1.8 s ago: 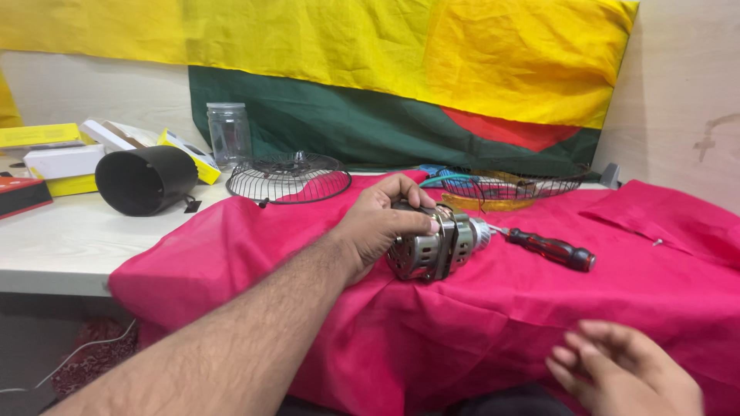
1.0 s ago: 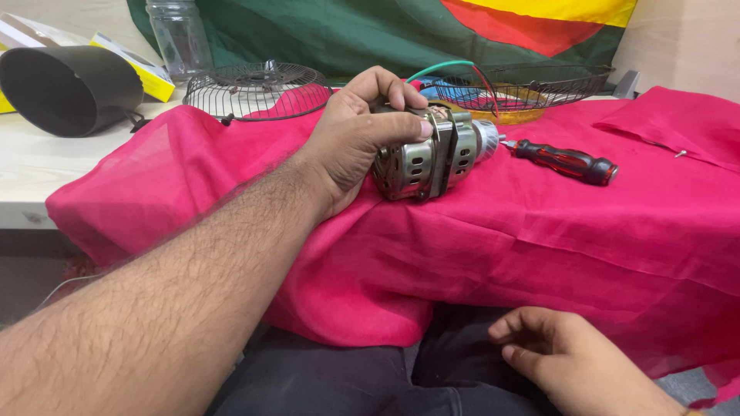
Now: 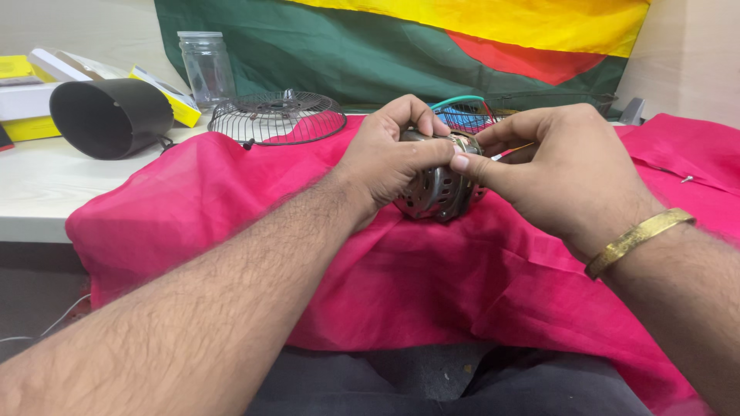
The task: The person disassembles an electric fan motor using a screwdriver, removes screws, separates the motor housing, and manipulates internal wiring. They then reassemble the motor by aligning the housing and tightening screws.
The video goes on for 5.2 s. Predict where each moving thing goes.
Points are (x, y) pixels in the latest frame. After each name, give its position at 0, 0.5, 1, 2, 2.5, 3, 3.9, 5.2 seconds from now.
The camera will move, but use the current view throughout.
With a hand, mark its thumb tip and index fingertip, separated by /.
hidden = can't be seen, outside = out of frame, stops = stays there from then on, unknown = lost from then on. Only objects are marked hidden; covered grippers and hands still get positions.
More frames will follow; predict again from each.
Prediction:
metal fan motor with wires: (442, 179) (441, 176) (454, 163) (466, 164) (469, 165) (468, 169) (468, 171) (474, 174)
red and black screwdriver: hidden hidden hidden hidden (557, 186) (661, 173) (654, 198) (635, 221)
left hand: (453, 148)/(426, 135) (444, 122)/(443, 130) (454, 193)/(451, 100) (472, 164)/(456, 112) (473, 168)/(457, 118) (477, 177)/(455, 123) (479, 181)/(455, 129) (476, 196)/(461, 134)
right hand: (454, 164)/(483, 150) (475, 143)/(485, 154) (501, 134)/(495, 138) (528, 148)/(513, 148) (565, 203)/(575, 177) (707, 184)/(704, 176) (709, 231)/(704, 199) (739, 225)/(670, 270)

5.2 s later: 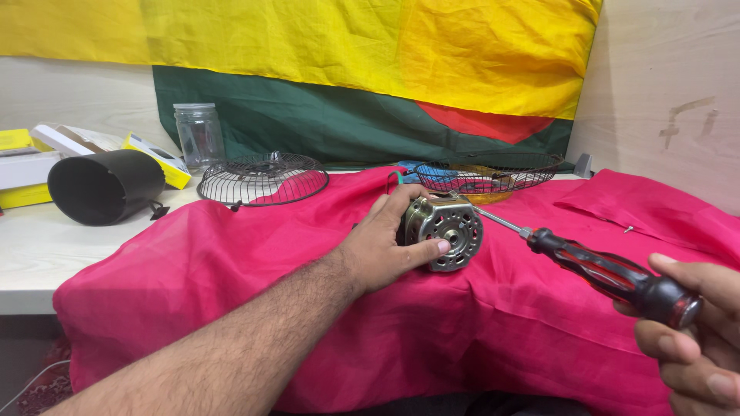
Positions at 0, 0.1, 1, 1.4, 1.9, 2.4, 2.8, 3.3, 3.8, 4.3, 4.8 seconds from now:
red and black screwdriver: (590, 266) (591, 267) (643, 214) (658, 198) (689, 79) (621, 184) (615, 192) (618, 195) (657, 166) (659, 138) (585, 169)
small silver screw: hidden hidden hidden hidden (612, 224) (612, 224) (612, 224) (617, 224) (638, 195) (564, 177) (498, 210)
left hand: (445, 251)/(430, 195) (446, 249)/(432, 196) (440, 247)/(425, 194) (443, 247)/(427, 194) (442, 248)/(426, 193) (442, 246)/(426, 192) (440, 246)/(425, 193) (440, 248)/(425, 193) (442, 245)/(426, 198) (423, 246)/(427, 195) (436, 249)/(390, 177)
right hand: (669, 270)/(622, 311) (660, 284)/(623, 313) (689, 250)/(725, 261) (659, 227)/(660, 209) (651, 209)/(661, 202) (622, 217)/(637, 212) (624, 226)/(623, 217) (622, 227)/(632, 221) (635, 198)/(641, 200) (587, 190)/(594, 189) (518, 219)/(525, 220)

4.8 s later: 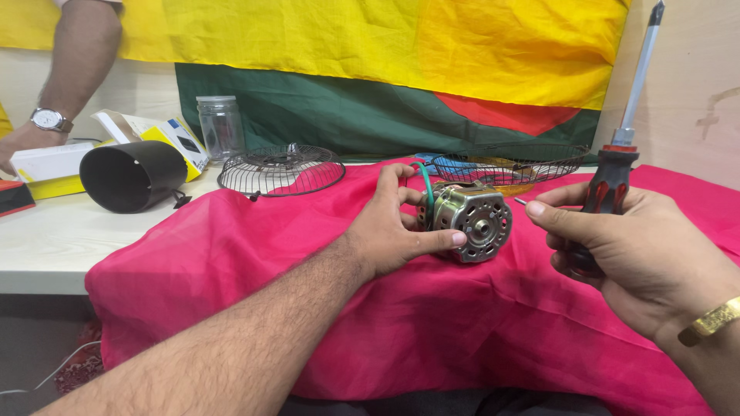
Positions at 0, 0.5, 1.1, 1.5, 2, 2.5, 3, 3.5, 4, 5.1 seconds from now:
red and black screwdriver: (617, 159) (529, 149) (497, 151) (463, 162) (433, 182) (435, 186) (438, 180) (434, 169) (435, 176) (424, 172)
small silver screw: (521, 202) (469, 204) (458, 204) (450, 205) hidden hidden hidden hidden hidden hidden
left hand: (456, 241)/(409, 169) (459, 238)/(435, 197) (453, 229)/(447, 198) (443, 228)/(442, 198) (443, 219)/(441, 200) stops
right hand: (543, 212)/(551, 213) (484, 213)/(482, 208) (468, 207)/(467, 204) (458, 212)/(469, 208) (455, 211)/(471, 195) (457, 215)/(463, 199) (458, 211)/(466, 194) (458, 210)/(465, 198) (455, 207)/(470, 199) (457, 207)/(462, 184)

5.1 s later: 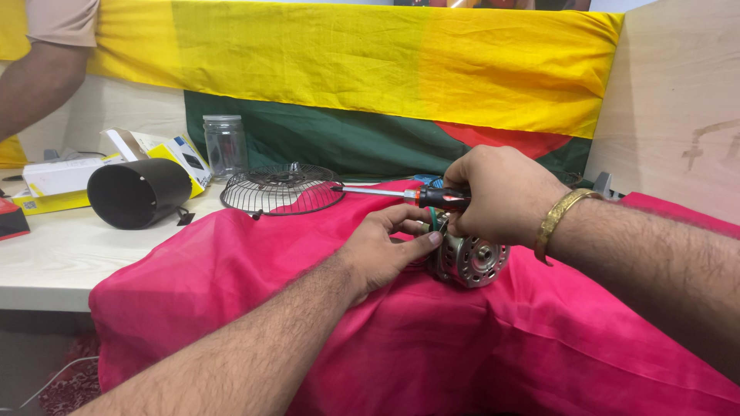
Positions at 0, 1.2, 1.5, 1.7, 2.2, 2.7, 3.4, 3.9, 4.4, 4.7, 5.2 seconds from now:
metal fan motor with wires: (469, 250) (469, 252) (471, 254) (473, 256) (470, 252) (468, 254) (463, 251) (464, 246) (452, 243) stops
red and black screwdriver: (423, 196) (424, 190) (428, 185) (432, 186) (431, 183) (429, 181) (425, 176) (449, 178) (523, 224) (553, 226) (547, 232)
left hand: (440, 239)/(438, 223) (442, 235)/(435, 215) (440, 235)/(434, 202) (449, 235)/(427, 179) (399, 198)/(352, 190) (436, 238)/(410, 188) (434, 225)/(435, 218) (436, 228)/(422, 219) (432, 229)/(413, 226) (433, 229)/(414, 228) (428, 233)/(412, 225)
right hand: (454, 231)/(459, 208) (444, 230)/(452, 218) (447, 233)/(456, 223) (448, 231)/(452, 223) (444, 229)/(447, 219) (441, 229)/(446, 219) (435, 223)/(442, 212) (444, 216)/(464, 216) (562, 264)/(559, 240) (580, 237)/(583, 214) (581, 233)/(572, 218)

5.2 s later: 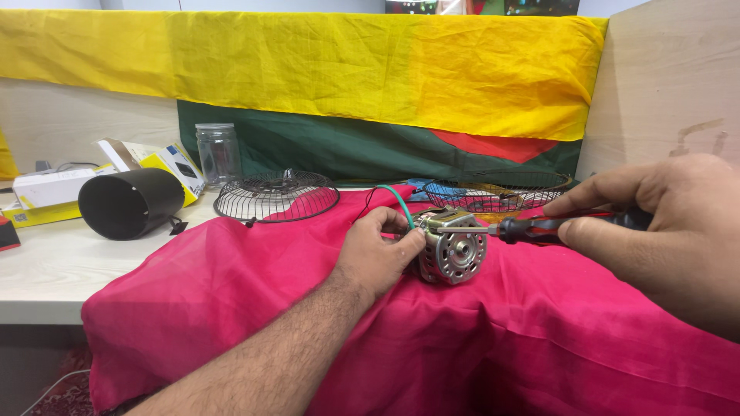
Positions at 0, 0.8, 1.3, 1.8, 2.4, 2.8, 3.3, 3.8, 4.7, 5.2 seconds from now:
red and black screwdriver: (538, 230) (533, 226) (533, 227) (534, 231) (535, 238) (535, 250) (541, 248) (541, 238) (564, 223) (548, 234)
left hand: (421, 234)/(405, 227) (421, 236)/(408, 226) (423, 236)/(410, 227) (423, 237)/(409, 228) (420, 238)/(413, 223) (418, 236)/(411, 226) (401, 222)/(407, 219) stops
right hand: (571, 231)/(561, 216) (569, 228)/(559, 214) (568, 231)/(558, 215) (568, 235)/(561, 220) (576, 261)/(566, 231) (573, 262)/(592, 238) (563, 280)/(591, 239) (580, 240)/(596, 244) (595, 237)/(630, 224) (589, 210)/(618, 262)

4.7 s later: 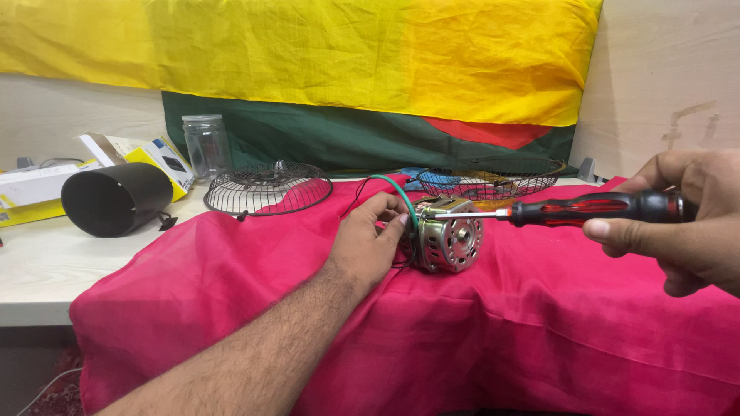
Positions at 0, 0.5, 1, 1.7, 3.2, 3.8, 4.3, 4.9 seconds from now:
red and black screwdriver: (561, 211) (544, 223) (542, 219) (537, 205) (654, 196) (706, 118) (663, 195) (682, 163)
right hand: (592, 225)/(628, 211) (586, 198)/(615, 250) (577, 237)/(589, 213) (602, 162)/(601, 196) (647, 239)/(664, 246) (668, 204)/(680, 205) (650, 202)/(659, 201) (639, 199)/(645, 198)

